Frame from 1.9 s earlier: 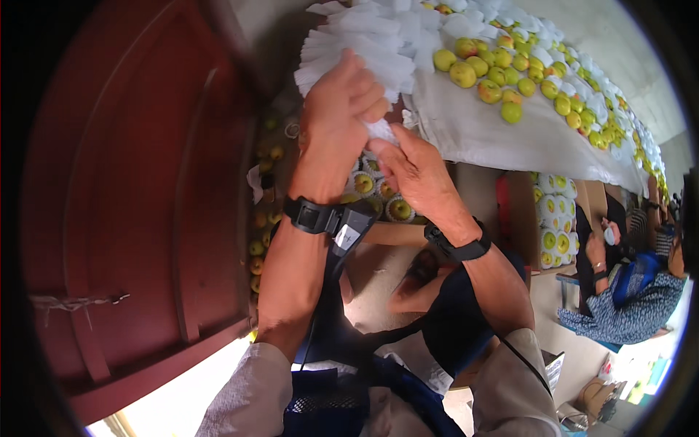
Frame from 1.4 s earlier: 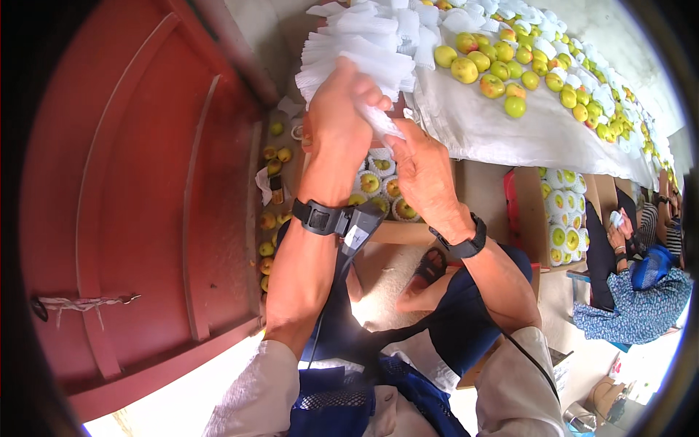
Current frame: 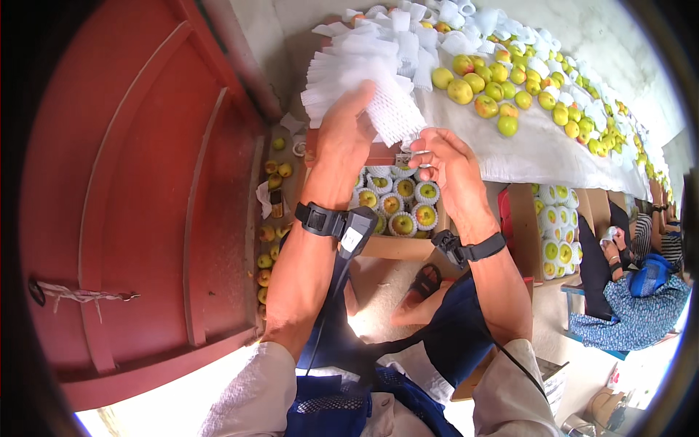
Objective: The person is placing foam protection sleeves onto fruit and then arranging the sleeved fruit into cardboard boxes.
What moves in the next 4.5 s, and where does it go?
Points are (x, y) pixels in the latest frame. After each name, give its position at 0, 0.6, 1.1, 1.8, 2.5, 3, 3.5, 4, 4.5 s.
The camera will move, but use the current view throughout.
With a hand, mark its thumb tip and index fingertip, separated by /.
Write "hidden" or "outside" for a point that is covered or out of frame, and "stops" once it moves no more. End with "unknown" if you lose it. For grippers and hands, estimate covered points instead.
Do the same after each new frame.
white foam net sleeve: (393, 111) (379, 98) (383, 99) (437, 115) (490, 126) (474, 153) (451, 153) (352, 63) (345, 66)
left hand: (372, 83)/(379, 77) (359, 84)/(360, 77) (361, 82)/(362, 75) (408, 103)/(412, 104) (441, 116)/(450, 121) (448, 134)/(451, 127) (421, 127)/(429, 129) (335, 75)/(342, 70) (331, 82)/(340, 72)
right hand: (432, 131)/(419, 134) (433, 135)/(422, 129) (428, 135)/(416, 128) (460, 121)/(456, 118) (493, 131)/(487, 118) (485, 128)/(469, 118) (458, 127)/(445, 123) (515, 119)/(508, 112) (465, 91)/(474, 85)

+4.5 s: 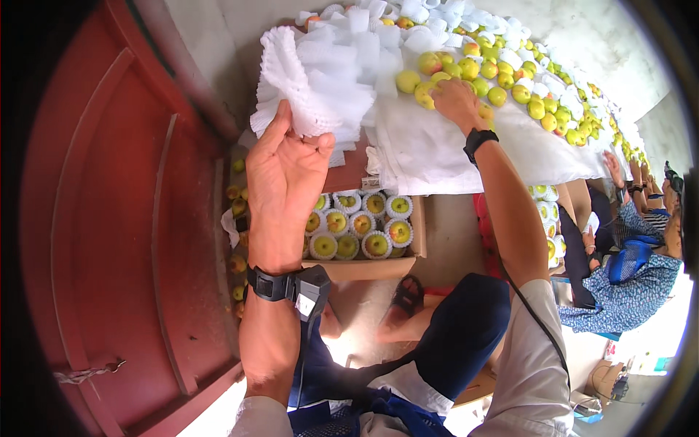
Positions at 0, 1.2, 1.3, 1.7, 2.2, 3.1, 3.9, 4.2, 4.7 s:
white foam net sleeve: (295, 85) (314, 84) (320, 81) (364, 96) (396, 136) (415, 185) (421, 192) (416, 178) (414, 152)
yellow-green apple: (426, 95) (441, 142) (443, 142) (452, 147) stops
left hand: (279, 108)/(289, 94) (288, 105)/(304, 90) (293, 103)/(307, 91) (323, 106)/(331, 97) (369, 131)/(370, 114) (390, 168)/(406, 150) (404, 177)/(416, 160) (413, 169)/(407, 156) (401, 151)/(392, 142)
right hand: (436, 91)/(445, 84) (429, 152)/(456, 125) (430, 152)/(456, 125) (458, 132)/(472, 115) (451, 138)/(437, 121) (452, 159)/(423, 142) (435, 179)/(419, 159) (431, 164)/(426, 150) (424, 147)/(436, 149)

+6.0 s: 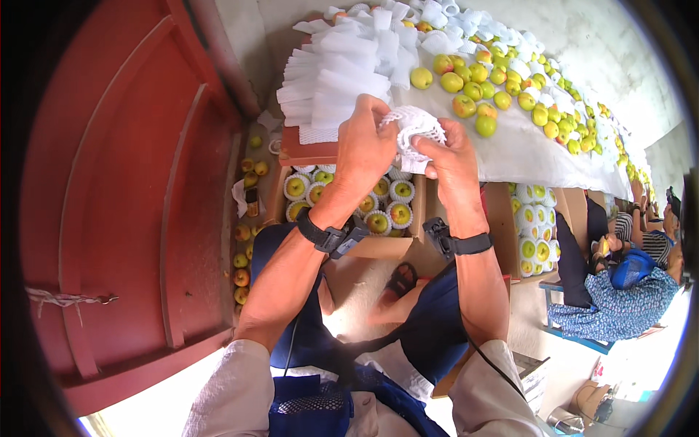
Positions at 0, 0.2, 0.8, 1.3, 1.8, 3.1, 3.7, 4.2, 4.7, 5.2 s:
white foam net sleeve: (414, 133) (420, 131) (418, 126) (416, 126) (418, 126) (431, 127) (420, 114) (414, 115) stops
left hand: (392, 121)/(382, 113) (404, 122)/(390, 116) (392, 107)/(402, 106) (394, 110)/(404, 103) (388, 116)/(406, 107) (398, 103)/(419, 101) (411, 122)/(414, 98) (417, 133)/(400, 102) (418, 134)/(397, 99) (410, 135)/(406, 110)
right hand: (419, 141)/(427, 124) (421, 141)/(427, 128) (434, 134)/(417, 128) (446, 123)/(431, 119) (455, 124)/(434, 111) (452, 121)/(430, 109) (446, 124)/(434, 115) (438, 123)/(435, 120) (426, 128)/(431, 121) (443, 124)/(434, 123)

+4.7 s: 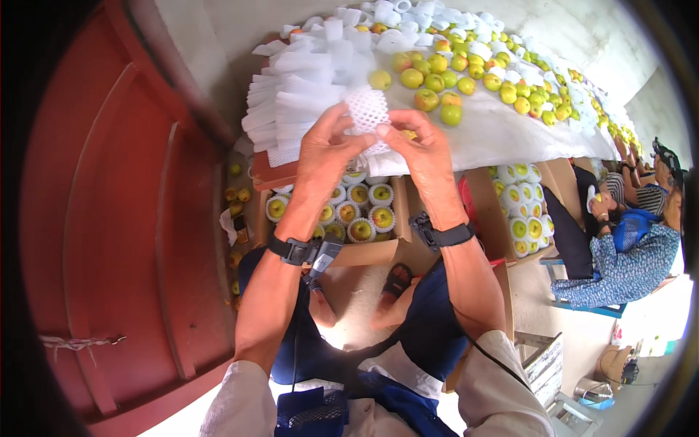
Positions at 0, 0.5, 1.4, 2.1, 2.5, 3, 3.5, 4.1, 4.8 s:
white foam net sleeve: (367, 116) (368, 119) (375, 123) (379, 129) (394, 128) (397, 151) (393, 187) (410, 132) (409, 128)
left hand: (375, 138)/(351, 107) (367, 140)/(360, 116) (370, 131)/(371, 118) (367, 128)/(366, 130) (363, 121)/(370, 126) (362, 122)/(384, 131) (376, 166)/(387, 172) (395, 117)/(399, 125) (393, 110)/(394, 119)
right hand: (381, 130)/(386, 122) (396, 123)/(389, 123) (384, 131)/(382, 124) (384, 130)/(382, 124) (415, 119)/(405, 119) (420, 134)/(401, 132) (410, 164)/(399, 161) (431, 122)/(429, 121) (428, 115)/(423, 116)

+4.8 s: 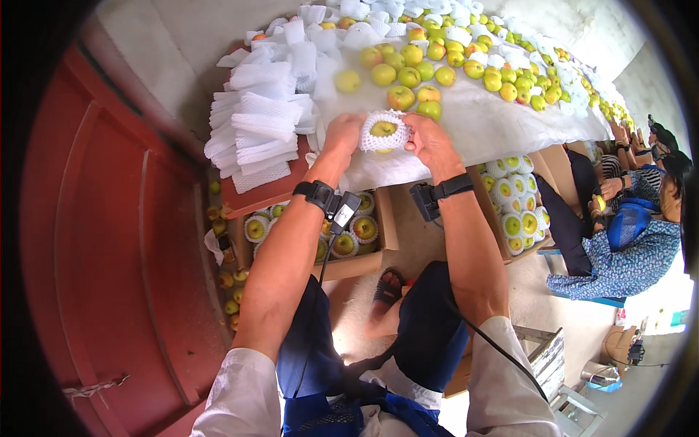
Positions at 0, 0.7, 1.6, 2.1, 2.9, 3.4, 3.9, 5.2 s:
white foam net sleeve: (383, 131) (384, 136) (376, 140) (358, 150) (380, 137) (371, 137) (364, 137) (378, 137)
yellow-green apple: (383, 131) (382, 132) (375, 134) (358, 145) (378, 129) (370, 130) (364, 129) (378, 130)
left hand: (364, 114)/(366, 123) (357, 120)/(353, 124) (355, 119)/(349, 127) (338, 129)/(334, 135) (352, 117)/(349, 124) (342, 116)/(345, 125) (329, 116)/(335, 126) (365, 119)/(359, 133)
right hand: (403, 116)/(398, 117) (399, 119)/(396, 119) (392, 122)/(390, 127) (377, 135)/(377, 136) (398, 118)/(391, 125) (393, 116)/(386, 120) (386, 110)/(381, 112) (398, 109)/(393, 108)

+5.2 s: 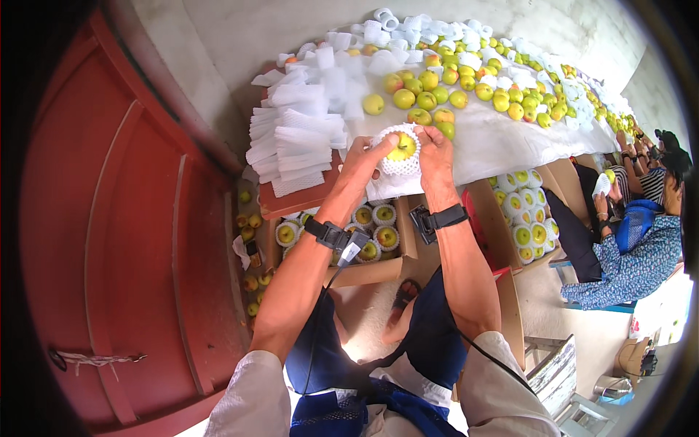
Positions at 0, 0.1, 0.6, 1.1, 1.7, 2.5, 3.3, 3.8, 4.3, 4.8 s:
white foam net sleeve: (400, 153) (398, 153) (402, 146) (406, 146) (404, 142) (390, 141) (370, 155) (336, 265) (349, 260) (385, 209)
yellow-green apple: (400, 146) (398, 146) (401, 142) (407, 142) (404, 137) (391, 139) (386, 152) (343, 257) (352, 252) (387, 204)
left hand: (389, 136)/(383, 149) (391, 137)/(380, 145) (385, 128)/(396, 137) (401, 137)/(392, 132) (405, 139)/(388, 132) (383, 136)/(388, 131) (352, 132)/(354, 136) (205, 157)/(217, 153) (174, 172)/(177, 169) (168, 176)/(173, 171)
right hand: (416, 129)/(413, 128) (415, 128)/(411, 127) (420, 122)/(415, 120) (443, 124)/(428, 123) (453, 124)/(442, 122) (435, 117)/(431, 122) (380, 172)/(381, 127) (347, 272)/(337, 243) (355, 265)/(348, 240) (381, 218)/(386, 189)

